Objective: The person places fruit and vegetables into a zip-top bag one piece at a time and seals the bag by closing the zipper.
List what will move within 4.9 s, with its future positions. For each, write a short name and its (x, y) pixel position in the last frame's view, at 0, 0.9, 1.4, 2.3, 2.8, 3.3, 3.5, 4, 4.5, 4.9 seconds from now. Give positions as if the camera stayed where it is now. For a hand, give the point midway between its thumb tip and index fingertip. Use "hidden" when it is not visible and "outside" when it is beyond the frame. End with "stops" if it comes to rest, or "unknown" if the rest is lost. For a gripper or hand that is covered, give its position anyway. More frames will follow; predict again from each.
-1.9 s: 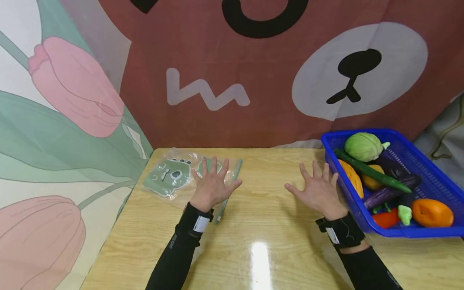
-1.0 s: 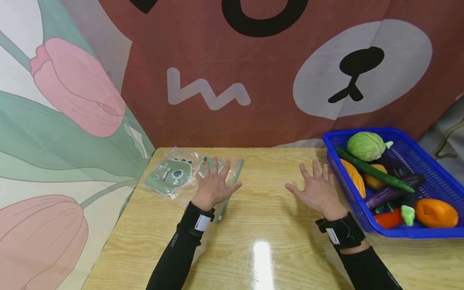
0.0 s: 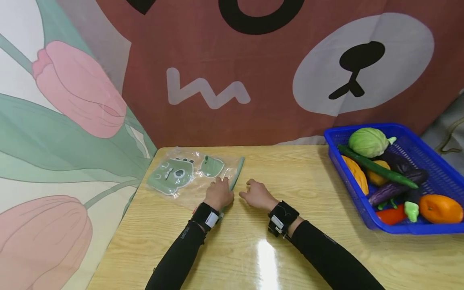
clear zip-top bag with green dinosaur print: (196, 179) (203, 177) (210, 179) (224, 185) (231, 192) (246, 211) (248, 210) (249, 208) (253, 201) (253, 201)
left hand: (230, 188) (233, 184) (239, 186) (252, 177) (255, 175) (278, 195) (280, 199) (268, 193) (258, 189) (253, 186)
right hand: (245, 188) (240, 186) (241, 186) (261, 185) (273, 192) (285, 198) (286, 192) (292, 189) (302, 187) (305, 187)

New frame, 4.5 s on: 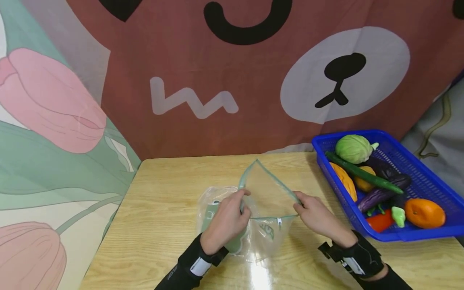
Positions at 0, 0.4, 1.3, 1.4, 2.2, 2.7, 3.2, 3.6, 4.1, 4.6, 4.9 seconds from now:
green cucumber: (364, 174) (364, 174) (364, 174) (364, 174) (358, 171) (356, 170) (354, 163) (351, 164) (322, 170) (289, 170) (278, 180)
left hand: (250, 201) (245, 198) (254, 196) (255, 196) (257, 200) (258, 200) (258, 198) (257, 197) (257, 196) (261, 196) (261, 195)
right hand: (294, 196) (297, 196) (329, 184) (341, 178) unknown

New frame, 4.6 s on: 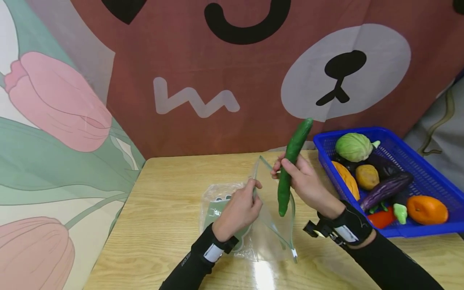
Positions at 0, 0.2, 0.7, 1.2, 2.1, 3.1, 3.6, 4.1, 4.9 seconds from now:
green cucumber: (288, 166) (277, 177) (273, 192) (268, 194) (256, 218) (248, 222) stops
long purple eggplant: (386, 188) (386, 188) (386, 188) (386, 188) (386, 188) (386, 188) (386, 188) (375, 184) (377, 179)
left hand: (261, 193) (261, 192) (266, 190) (268, 186) (270, 179) (269, 191) (267, 192) stops
right hand: (282, 160) (271, 175) (273, 188) (275, 188) (267, 210) (321, 181) (365, 183) (383, 197) (378, 188)

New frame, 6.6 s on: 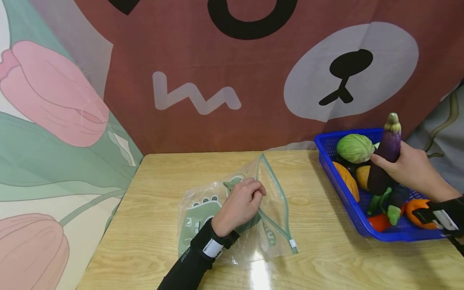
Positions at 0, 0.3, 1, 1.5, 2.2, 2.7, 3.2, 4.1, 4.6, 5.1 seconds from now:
long purple eggplant: (386, 157) (376, 154) (325, 158) (291, 175) (274, 192) (275, 192) (269, 190) hidden hidden hidden
right hand: (381, 157) (369, 155) (320, 155) (284, 174) (265, 195) (269, 188) (266, 187) (261, 201) (284, 191) (324, 159)

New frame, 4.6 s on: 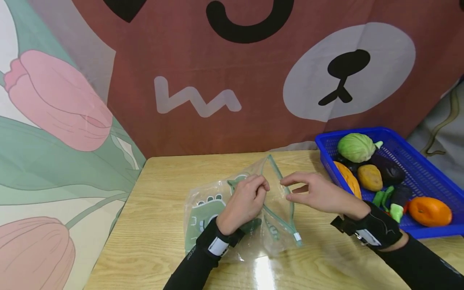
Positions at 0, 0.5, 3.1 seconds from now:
right hand: (285, 190) (324, 158) unknown

